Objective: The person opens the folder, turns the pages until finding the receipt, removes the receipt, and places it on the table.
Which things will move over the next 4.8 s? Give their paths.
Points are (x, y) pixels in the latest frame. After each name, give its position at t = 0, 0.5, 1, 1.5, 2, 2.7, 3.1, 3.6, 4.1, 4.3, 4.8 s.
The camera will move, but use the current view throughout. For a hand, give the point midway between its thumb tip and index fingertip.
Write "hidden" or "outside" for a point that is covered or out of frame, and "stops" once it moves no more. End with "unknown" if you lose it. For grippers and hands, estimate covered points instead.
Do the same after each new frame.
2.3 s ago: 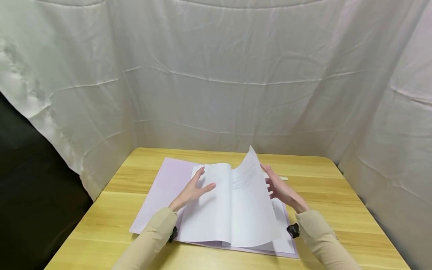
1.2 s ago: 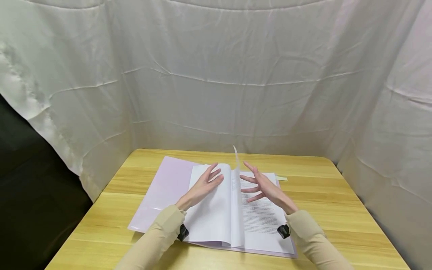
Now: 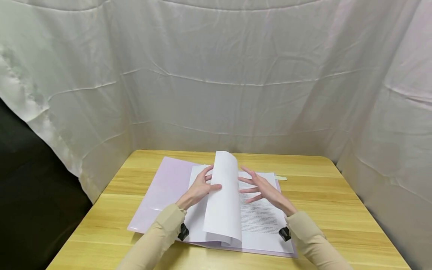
white printed page: (223, 197) (218, 198) (213, 200) (207, 203) stops
left hand: (220, 176) (213, 179) (205, 183) (197, 186) (194, 188) stops
right hand: (246, 171) (251, 174) (255, 178) (260, 181) (264, 182) (267, 178) (269, 174) (271, 171) stops

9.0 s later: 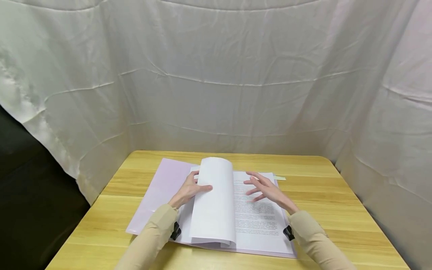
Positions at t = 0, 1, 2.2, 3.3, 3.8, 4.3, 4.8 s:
white printed page: (215, 200) (205, 203) (203, 206) stops
left hand: (208, 180) (195, 184) (192, 189) (193, 188) (194, 187) stops
right hand: (249, 176) (260, 179) (266, 174) (269, 171) (268, 169) (268, 163) (269, 166)

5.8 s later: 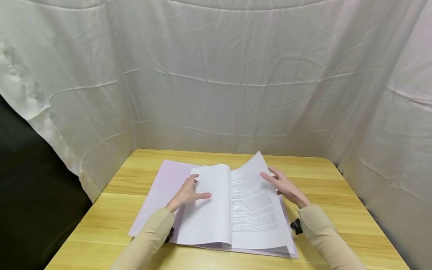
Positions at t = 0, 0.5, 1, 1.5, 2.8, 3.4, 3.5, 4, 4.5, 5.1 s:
white printed page: (257, 204) (252, 203) (250, 202) (240, 201) (229, 200) (222, 199) (221, 200) (216, 201) (211, 202) (206, 203)
left hand: (206, 185) (210, 181) (215, 179) (222, 176) (222, 177) (213, 179) (211, 179) (205, 181) (198, 182) (194, 184)
right hand: (263, 170) (262, 165) (258, 165) (253, 165) (246, 168) (247, 172) (248, 173) (254, 176) (260, 180) (264, 180)

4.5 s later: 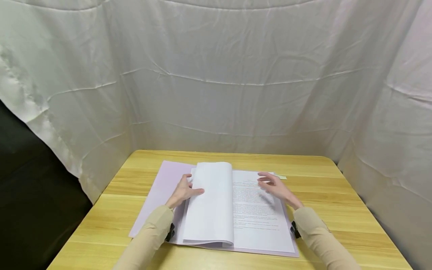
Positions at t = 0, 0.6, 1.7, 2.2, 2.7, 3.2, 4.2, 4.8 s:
left hand: (198, 182) (194, 184) (192, 188) stops
right hand: (259, 179) (263, 179) (267, 177) (269, 173) (272, 170) (271, 168) (272, 168) (266, 170)

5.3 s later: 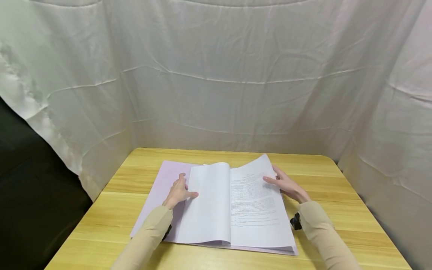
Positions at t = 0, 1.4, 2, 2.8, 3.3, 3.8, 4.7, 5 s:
white printed page: (257, 202) (245, 199) (228, 194) (225, 194) (222, 197) (218, 200) (208, 203) (206, 204)
left hand: (192, 184) (206, 180) (216, 173) (218, 174) (213, 178) (206, 182) (194, 185) (193, 186)
right hand: (265, 171) (260, 159) (253, 159) (243, 170) (247, 181) (248, 188) (250, 195) (250, 195)

